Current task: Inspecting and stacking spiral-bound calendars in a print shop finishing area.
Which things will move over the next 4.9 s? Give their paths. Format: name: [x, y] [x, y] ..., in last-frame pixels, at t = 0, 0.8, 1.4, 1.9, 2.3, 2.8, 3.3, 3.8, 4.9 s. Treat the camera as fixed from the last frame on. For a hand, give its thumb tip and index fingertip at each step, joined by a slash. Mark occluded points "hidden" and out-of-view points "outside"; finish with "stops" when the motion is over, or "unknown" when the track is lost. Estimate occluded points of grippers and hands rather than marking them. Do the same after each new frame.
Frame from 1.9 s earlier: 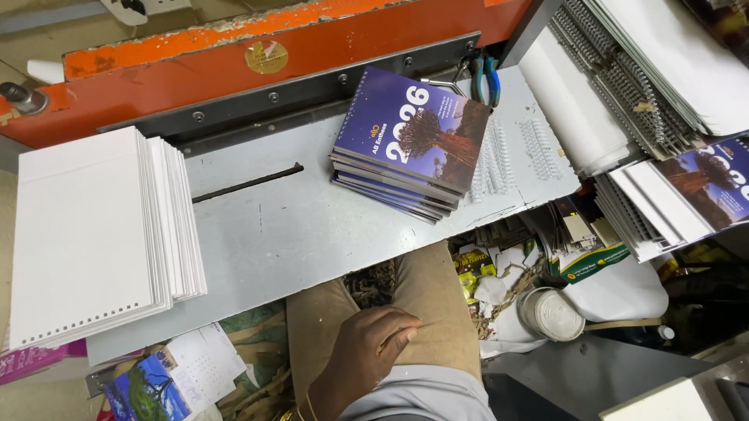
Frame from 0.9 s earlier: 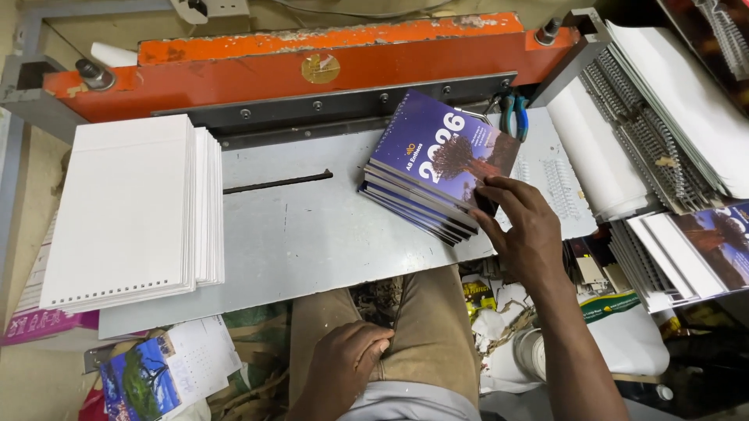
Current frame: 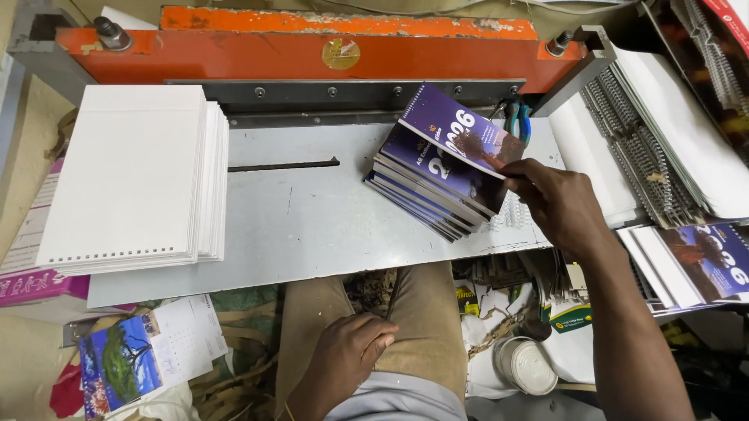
purple 2026 calendar page set: [463, 132] [374, 257] [363, 257] [357, 271] [366, 295] [364, 309] [347, 320] [358, 302] [362, 306]
left hand: [390, 336]/[396, 329] [333, 271]/[335, 263] [330, 255]/[328, 251] [313, 285]/[328, 281] [294, 284]/[286, 247] [293, 277]/[302, 262] [301, 274]/[322, 259] [317, 290]/[318, 268] [289, 283]/[286, 263]
right hand: [511, 186]/[506, 172] [402, 274]/[426, 188] [369, 251]/[373, 232] [423, 271]/[413, 256] [433, 274]/[412, 257] [414, 289]/[389, 288] [405, 287]/[380, 290] [415, 272]/[392, 268] [413, 272]/[389, 268]

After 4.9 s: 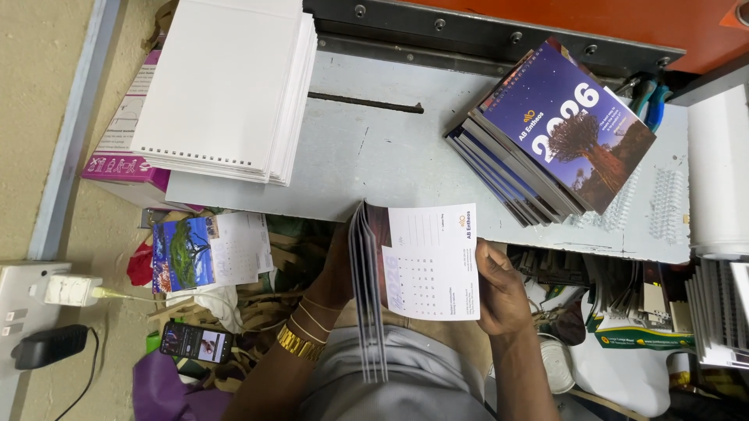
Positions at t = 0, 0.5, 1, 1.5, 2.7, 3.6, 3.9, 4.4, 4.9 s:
purple 2026 calendar page set: [412, 267] [410, 268] [380, 273] [408, 287] [376, 376] [426, 219] [424, 190] [383, 202] [375, 200]
left hand: [342, 224]/[343, 204] [366, 220]/[365, 195] [388, 230]/[385, 196] [386, 238]/[384, 199] [428, 290]/[439, 290] [409, 211]/[398, 210] [391, 224]/[380, 211] [344, 251]/[347, 238] [301, 245]/[322, 240]
right hand: [480, 248]/[453, 236] [482, 252]/[455, 231] [475, 269]/[464, 238] [484, 296]/[461, 242] [422, 328]/[394, 311] [437, 223]/[433, 219] [440, 226]/[441, 225] [665, 225]/[659, 220] [650, 223]/[655, 227]

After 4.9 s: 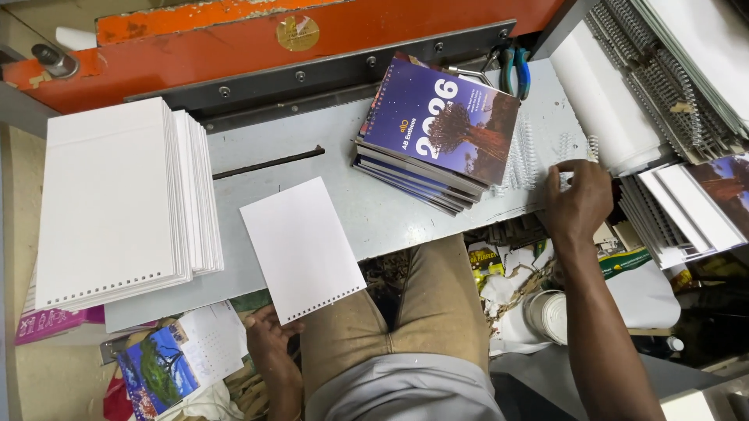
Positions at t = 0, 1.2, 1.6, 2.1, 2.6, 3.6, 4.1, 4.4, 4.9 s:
purple 2026 calendar page set: [303, 249] [282, 257] [285, 253] [292, 253] [276, 257] [276, 257] [276, 257] [276, 257] [305, 234]
white punched calendar stand card: [108, 201] [108, 201] [108, 201] [108, 201] [108, 201] [265, 214] [361, 253] [423, 351] [420, 314]
white binding wire: [562, 158] [309, 316] [321, 310] [325, 309] [344, 292] [344, 292] [344, 292] [344, 292] [341, 284]
left hand: [252, 319]/[278, 303] [296, 331]/[303, 327] [292, 319]/[294, 314] [293, 306]/[305, 323] [176, 317]/[129, 306] [253, 361]/[218, 362] [268, 326]/[281, 304] [342, 342]/[359, 345] [311, 287]/[326, 288]
right hand: [554, 169]/[561, 171] [320, 320]/[305, 313] [336, 332]/[333, 322] [338, 298]/[341, 298] [389, 304]/[381, 312] [322, 284]/[326, 251] [419, 325]/[428, 317] [436, 325]/[437, 300] [441, 267]/[440, 241]

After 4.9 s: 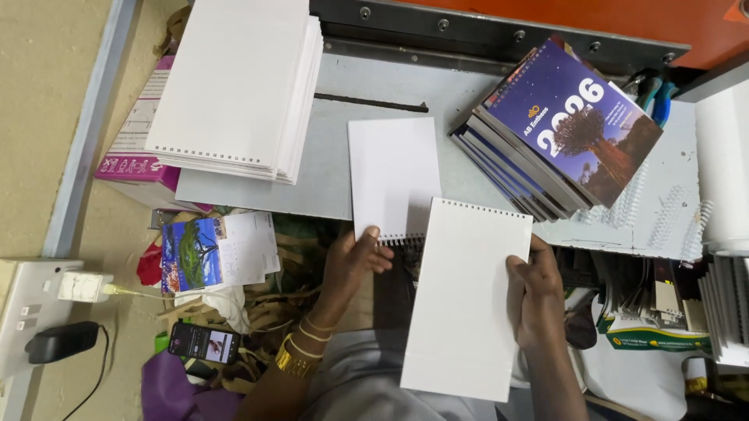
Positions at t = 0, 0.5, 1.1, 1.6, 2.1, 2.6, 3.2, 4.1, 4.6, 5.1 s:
purple 2026 calendar page set: [394, 175] [396, 171] [395, 170] [398, 168] [397, 171] [401, 178] [427, 249] [634, 373] hidden hidden
white punched calendar stand card: [467, 298] [406, 330] [402, 320] [402, 318] [397, 317] [396, 318] [437, 297] [602, 351] hidden hidden
white binding wire: [400, 240] [399, 232] [399, 229] [403, 228] [402, 230] [406, 232] [442, 288] outside hidden hidden
left hand: [376, 229]/[384, 237] [356, 220]/[365, 217] [359, 216]/[365, 223] [361, 219]/[374, 231] [363, 212]/[367, 221] [357, 216]/[340, 248] [441, 308]/[451, 286] outside [477, 328]/[485, 324] [479, 331]/[486, 327]
right hand: [510, 262]/[515, 238] [433, 266]/[425, 248] [427, 249]/[422, 241] [431, 252]/[427, 241] [426, 253]/[418, 246] [441, 242]/[438, 235] [464, 307]/[478, 272] [535, 379]/[546, 358] unknown

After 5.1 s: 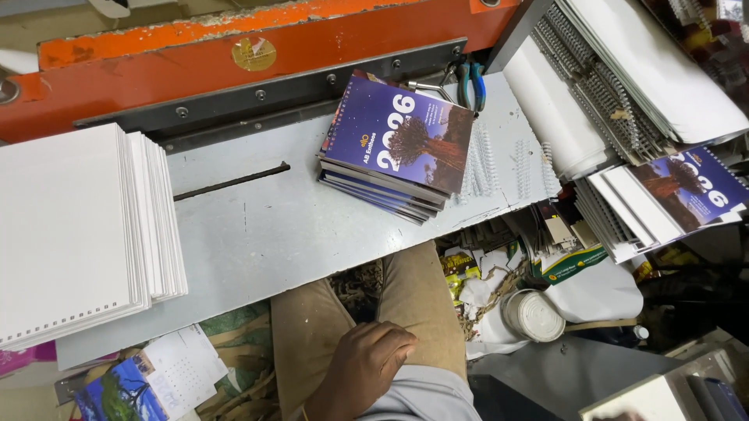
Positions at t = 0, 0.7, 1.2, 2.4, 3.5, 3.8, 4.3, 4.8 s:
purple 2026 calendar page set: [399, 133] [392, 118] [396, 113] [394, 114] [397, 115] [396, 75] [320, 253] [305, 246]
left hand: [411, 349]/[415, 342] [379, 354]/[381, 350] [385, 355]/[387, 357] [384, 357]/[386, 361] [380, 360]/[382, 359] [364, 345]/[370, 334] [293, 271]/[288, 246] [268, 273]/[255, 259]

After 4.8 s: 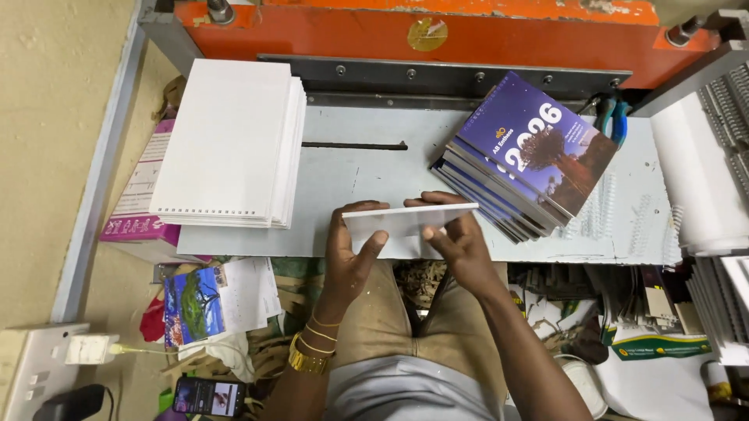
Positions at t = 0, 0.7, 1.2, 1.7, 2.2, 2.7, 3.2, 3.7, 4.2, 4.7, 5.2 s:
purple 2026 calendar page set: [410, 222] [392, 222] [397, 232] [377, 230] [371, 228] [367, 228] [372, 225] [375, 226] [373, 225] [375, 223] [380, 224]
white binding wire: [675, 234] [675, 234] [675, 234] [674, 225] [457, 271] [367, 290] [380, 287] [380, 289] [380, 287] [382, 285] [391, 286]
left hand: [384, 232]/[374, 216] [389, 233]/[375, 225] [364, 281]/[365, 282] [315, 276]/[347, 280] [354, 309]/[356, 300] [347, 302]/[352, 302] [352, 288]/[352, 287] [352, 288]/[353, 285] [351, 284]/[354, 286] [362, 271]/[369, 290] [319, 282]/[319, 280]
right hand: [428, 233]/[427, 206] [428, 251]/[425, 235] [453, 256]/[441, 251] [674, 230]/[683, 236] [494, 278]/[498, 260] [373, 300]/[365, 280] [388, 310]/[387, 300] [406, 284]/[404, 285] [404, 281]/[401, 282] [396, 275]/[392, 282] [402, 300]/[395, 310]

